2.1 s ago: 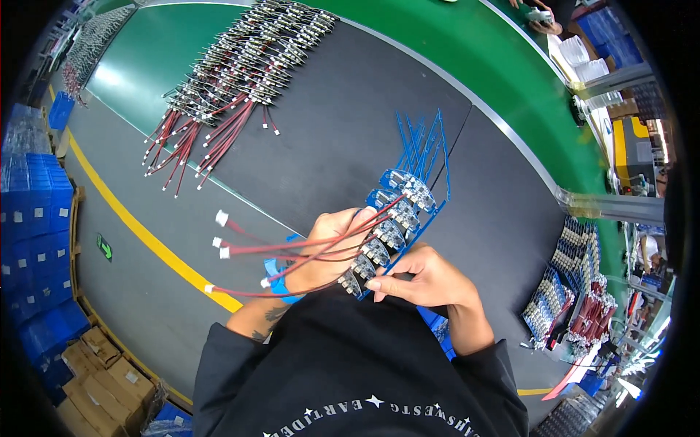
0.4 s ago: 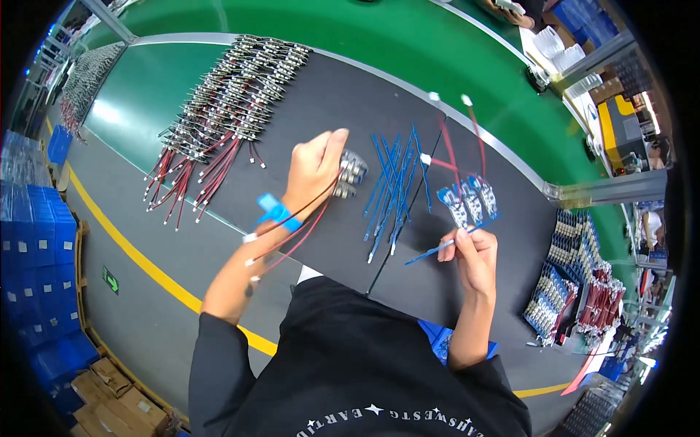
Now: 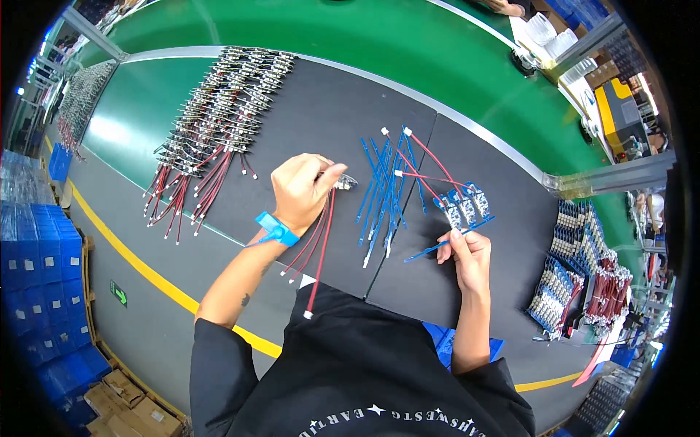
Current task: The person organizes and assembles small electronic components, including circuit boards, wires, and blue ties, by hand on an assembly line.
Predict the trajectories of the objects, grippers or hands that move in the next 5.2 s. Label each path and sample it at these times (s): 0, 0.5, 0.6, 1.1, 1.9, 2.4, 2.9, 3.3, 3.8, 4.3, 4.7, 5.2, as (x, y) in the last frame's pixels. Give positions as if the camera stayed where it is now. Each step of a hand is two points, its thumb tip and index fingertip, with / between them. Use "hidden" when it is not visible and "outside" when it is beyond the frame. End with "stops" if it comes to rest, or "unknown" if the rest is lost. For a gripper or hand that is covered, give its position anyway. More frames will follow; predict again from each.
small circuit boards with red wires: (464, 206) (465, 209) (466, 210) (370, 266) (368, 287) (367, 294) (364, 305) (359, 301) (351, 308) (345, 302) (326, 251) (341, 228)
blue circuit board edge strip: (446, 240) (448, 243) (449, 246) (373, 294) (370, 314) (366, 324) (360, 334) (358, 336) (340, 339) (326, 332) (396, 222) hidden
left hand: (343, 162)/(324, 170) (349, 196)/(331, 190) (349, 203)/(336, 186) (363, 228)/(366, 248) (366, 242)/(369, 270) (367, 248)/(371, 279) (367, 257)/(374, 287) (362, 247)/(367, 286) (358, 261)/(354, 292) (357, 254)/(360, 290) (319, 213)/(324, 237) (348, 219)/(338, 221)
right hand: (453, 231)/(440, 241) (456, 233)/(443, 243) (453, 237)/(441, 248) (366, 301)/(371, 307) (366, 320)/(377, 331) (377, 312)/(380, 326) (379, 322)/(367, 331) (375, 323)/(358, 331) (376, 314)/(368, 322) (368, 311)/(357, 321) (417, 201)/(422, 214) (348, 244)/(347, 226)

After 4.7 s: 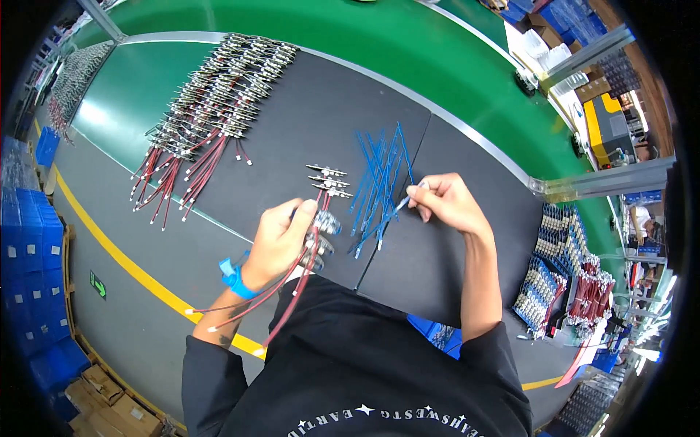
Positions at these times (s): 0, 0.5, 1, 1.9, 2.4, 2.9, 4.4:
small circuit boards with red wires: (329, 182) (329, 182) (329, 182) (329, 182) (329, 182) (324, 185) (306, 208)
small circuit boards with red wires: (319, 240) (335, 218) (395, 197) (335, 206) (329, 211) (319, 212) (301, 230)
left hand: (315, 202)/(318, 227) (343, 209)/(332, 211) (329, 225)/(333, 215) (287, 239)/(282, 234) (326, 239)/(312, 225) (317, 233)/(308, 221) (318, 240)/(285, 210)
right hand: (410, 196)/(413, 209) (341, 235)/(341, 217) (395, 215)/(398, 200) (342, 221)/(347, 208) (337, 228)/(339, 216) (341, 186)/(337, 173) (331, 219)/(331, 202)

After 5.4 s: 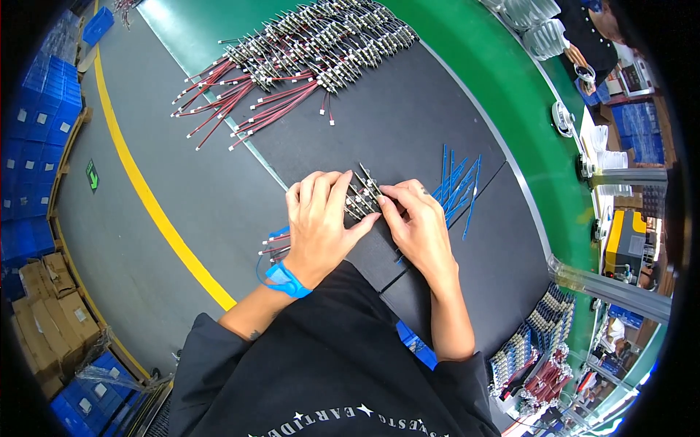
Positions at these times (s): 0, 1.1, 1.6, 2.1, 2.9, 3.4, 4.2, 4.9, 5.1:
small circuit boards with red wires: (367, 189) (366, 190) (358, 197) (349, 205) (346, 205) (347, 207) (343, 195) (341, 196) (335, 173)
small circuit boards with red wires: (354, 205) (345, 206) (339, 214) (333, 226) (327, 227) (328, 232) (325, 215) (323, 215) (317, 189)
left hand: (368, 214)/(350, 174) (351, 230)/(328, 178) (330, 231)/(324, 223) (326, 243)/(316, 243) (332, 251)/(326, 248) (330, 252)/(323, 249) (322, 230)/(320, 227) (318, 229)/(316, 223) (306, 201)/(305, 193)
right hand: (384, 202)/(386, 189) (369, 223)/(374, 219) (375, 207)/(376, 190) (366, 215)/(366, 197) (344, 252)/(354, 232) (345, 254)/(355, 235) (344, 240)/(350, 226) (361, 199)/(364, 185) (355, 176)/(355, 162)

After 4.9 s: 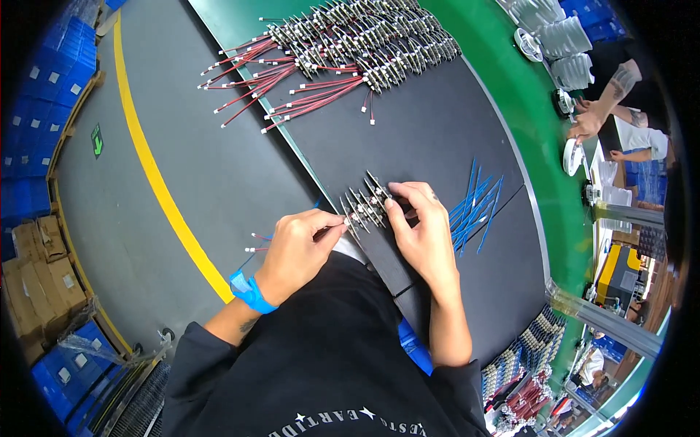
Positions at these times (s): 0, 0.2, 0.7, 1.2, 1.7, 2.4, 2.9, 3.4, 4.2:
small circuit boards with red wires: (373, 197) (371, 173) (352, 90) stops
small circuit boards with red wires: (354, 214) (353, 187) (332, 100) (337, 100) stops
bunch of thin blue strips: (474, 210) (474, 210) (474, 210) (474, 210) (474, 210) (435, 205) (424, 199) (434, 221) (452, 234)
left hand: (342, 227)/(340, 220) (336, 197)/(336, 189) (323, 122)/(313, 78) (346, 111)/(329, 75) (347, 136)/(332, 89) (398, 263)/(419, 210) (395, 225)/(412, 201) (392, 220)/(406, 206) (414, 200)/(400, 192)
right hand: (391, 202)/(394, 188) (388, 179)/(389, 165) (378, 120)/(380, 109) (366, 111)/(369, 105) (426, 170)/(440, 159) (450, 220)/(478, 205) (420, 223)/(431, 216) (437, 225)/(435, 221) (460, 218)/(450, 211)

